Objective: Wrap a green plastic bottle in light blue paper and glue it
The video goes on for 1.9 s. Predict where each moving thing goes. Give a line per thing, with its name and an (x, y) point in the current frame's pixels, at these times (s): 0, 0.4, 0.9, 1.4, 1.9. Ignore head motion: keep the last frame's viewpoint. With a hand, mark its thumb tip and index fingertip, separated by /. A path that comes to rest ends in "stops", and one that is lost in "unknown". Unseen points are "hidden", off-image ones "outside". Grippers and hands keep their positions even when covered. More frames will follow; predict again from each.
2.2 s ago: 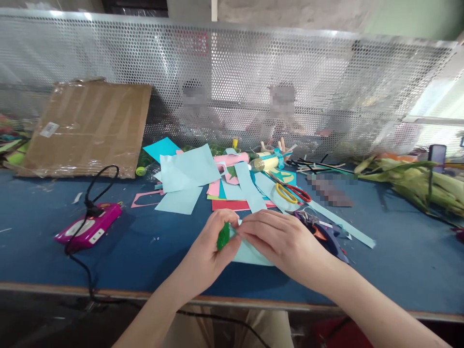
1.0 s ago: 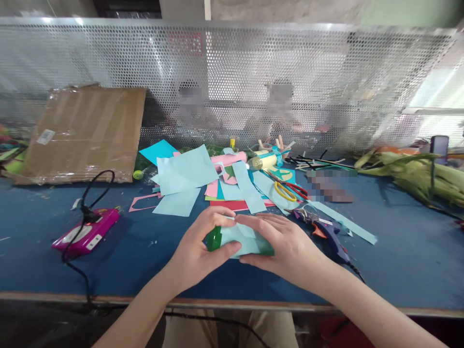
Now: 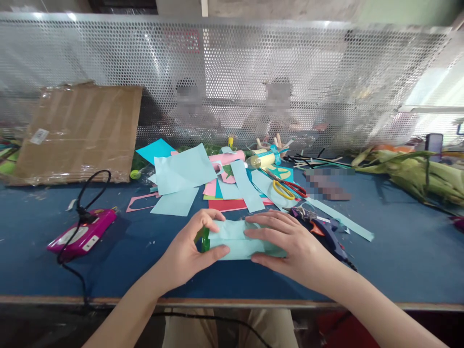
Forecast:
left hand: (226, 244)/(215, 237) (218, 256)/(208, 249) (206, 261)/(210, 251) (204, 264)/(216, 257) (205, 264)/(216, 254)
right hand: (254, 252)/(244, 236) (266, 266)/(248, 222) (276, 260)/(257, 232) (232, 262)/(214, 252) (232, 262)/(218, 248)

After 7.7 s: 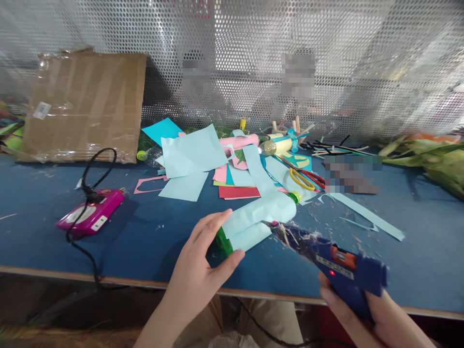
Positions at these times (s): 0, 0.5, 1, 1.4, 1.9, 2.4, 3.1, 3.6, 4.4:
green bottle wrapped in light blue paper: (257, 221) (257, 220) (254, 220) (258, 220) (256, 220) (255, 221) (256, 219) (248, 209) (268, 170)
dark blue hot glue gun: hidden (391, 227) (353, 236) (362, 239) stops
left hand: (235, 246)/(233, 212) (232, 241)/(227, 214) (224, 239)/(225, 211) (227, 238)/(227, 210) (226, 238)/(228, 223) (226, 241)/(232, 238) (225, 238)/(226, 229) (210, 226)/(200, 204) (283, 196)/(264, 138)

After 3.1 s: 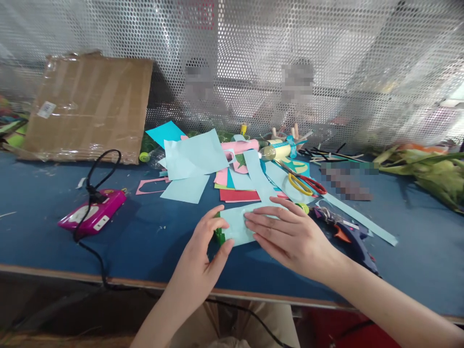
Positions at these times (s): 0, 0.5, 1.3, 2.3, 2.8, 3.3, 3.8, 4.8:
green bottle wrapped in light blue paper: (258, 221) (251, 212) (273, 174) (286, 198) (274, 205) (238, 210) (236, 212) hidden
wide light blue paper strip: (259, 175) (259, 175) (259, 175) (259, 175) (259, 175) (259, 175) (256, 172) (284, 177)
left hand: (228, 239)/(228, 231) (214, 227)/(205, 205) (286, 199)/(267, 144) (209, 177)/(206, 168) (198, 172)/(203, 168) (241, 184)/(237, 191) (241, 193)/(238, 199) unknown
right hand: (259, 234)/(245, 228) (311, 201)/(312, 216) (263, 208)/(261, 175) (307, 212)/(299, 180) (296, 219)/(288, 192) (269, 226)/(254, 189) (254, 171)/(256, 167) (283, 167)/(284, 168)

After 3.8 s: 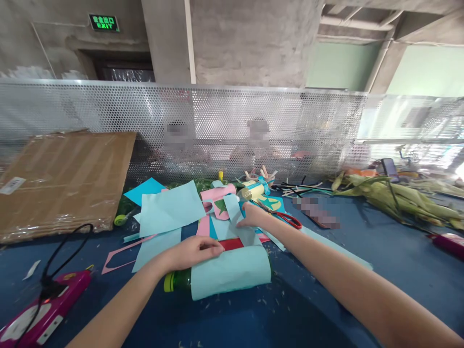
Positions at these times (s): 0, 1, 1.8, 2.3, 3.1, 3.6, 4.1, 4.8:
green bottle wrapped in light blue paper: (223, 274) hidden (208, 248) stops
dark blue hot glue gun: (340, 295) (340, 295) (340, 295) (340, 295) (332, 256) (331, 256) (335, 262) (335, 262)
wide light blue paper strip: (240, 218) (262, 225) (280, 294) stops
right hand: (238, 218)/(240, 212) (260, 214)/(262, 215) (278, 264)/(277, 260) (290, 276)/(285, 267) (324, 260)/(329, 242) (320, 259)/(321, 240) (284, 314)/(270, 284) (297, 222)/(294, 223)

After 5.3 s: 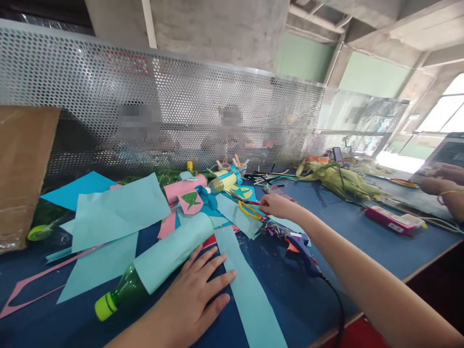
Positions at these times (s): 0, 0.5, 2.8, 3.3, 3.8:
left hand: (228, 295)/(240, 274) (229, 295)/(240, 272) (225, 281)/(234, 273) unknown
right hand: (256, 209)/(256, 205) (277, 193)/(273, 195) unknown

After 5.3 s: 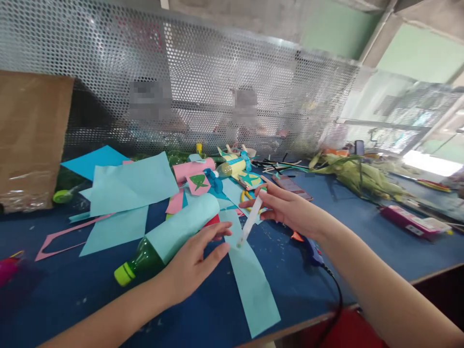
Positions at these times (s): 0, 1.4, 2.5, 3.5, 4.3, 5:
white pen: (250, 219) (236, 226) (250, 224) (259, 213) (248, 223) (246, 226)
left hand: (227, 246)/(234, 229) (229, 239)/(230, 244) (241, 235)/(247, 234) (233, 277)/(249, 267) (231, 288)/(252, 262) (237, 291)/(253, 262)
right hand: (257, 191)/(255, 196) (320, 227)/(330, 219) (234, 217)/(247, 225) (243, 209)/(249, 211) (235, 216)/(248, 223) (232, 222)/(245, 228)

